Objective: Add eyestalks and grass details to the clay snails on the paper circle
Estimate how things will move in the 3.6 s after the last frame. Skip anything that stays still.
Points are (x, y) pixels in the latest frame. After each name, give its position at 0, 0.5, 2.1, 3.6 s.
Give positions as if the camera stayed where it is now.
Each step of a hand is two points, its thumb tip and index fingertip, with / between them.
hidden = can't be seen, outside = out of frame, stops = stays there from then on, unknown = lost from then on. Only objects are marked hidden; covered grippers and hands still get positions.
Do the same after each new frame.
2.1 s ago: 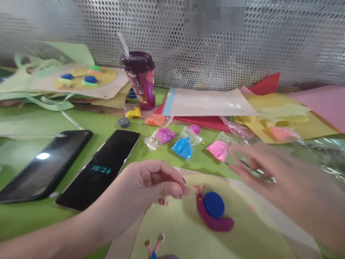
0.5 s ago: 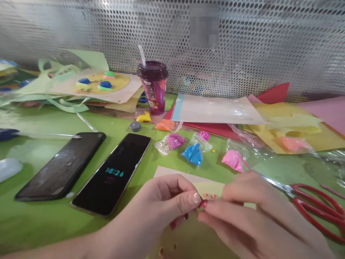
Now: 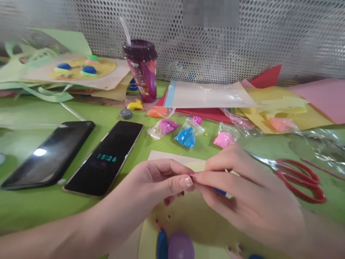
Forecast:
left hand: (195, 180)/(195, 187) (193, 171)/(190, 185) (189, 165)/(183, 178) (180, 171)/(172, 177)
right hand: (203, 182)/(195, 187) (204, 173)/(197, 183) (245, 146)/(243, 148) (252, 168)/(243, 166)

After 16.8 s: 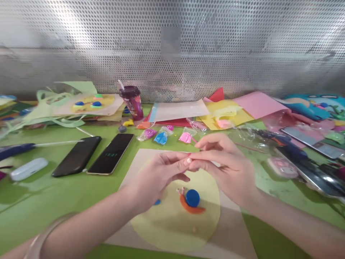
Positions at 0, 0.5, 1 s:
left hand: (192, 159)/(199, 163) (167, 142)/(165, 148) (164, 147)/(165, 150)
right hand: (196, 159)/(188, 160) (200, 143)/(194, 140) (192, 160)/(187, 157)

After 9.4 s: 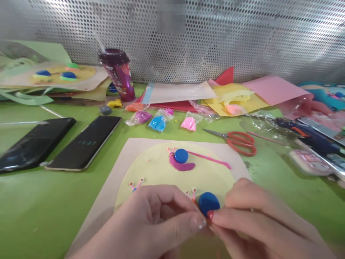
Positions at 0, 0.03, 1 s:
left hand: (216, 220)/(201, 224) (216, 218)/(201, 223) (216, 228)/(193, 226)

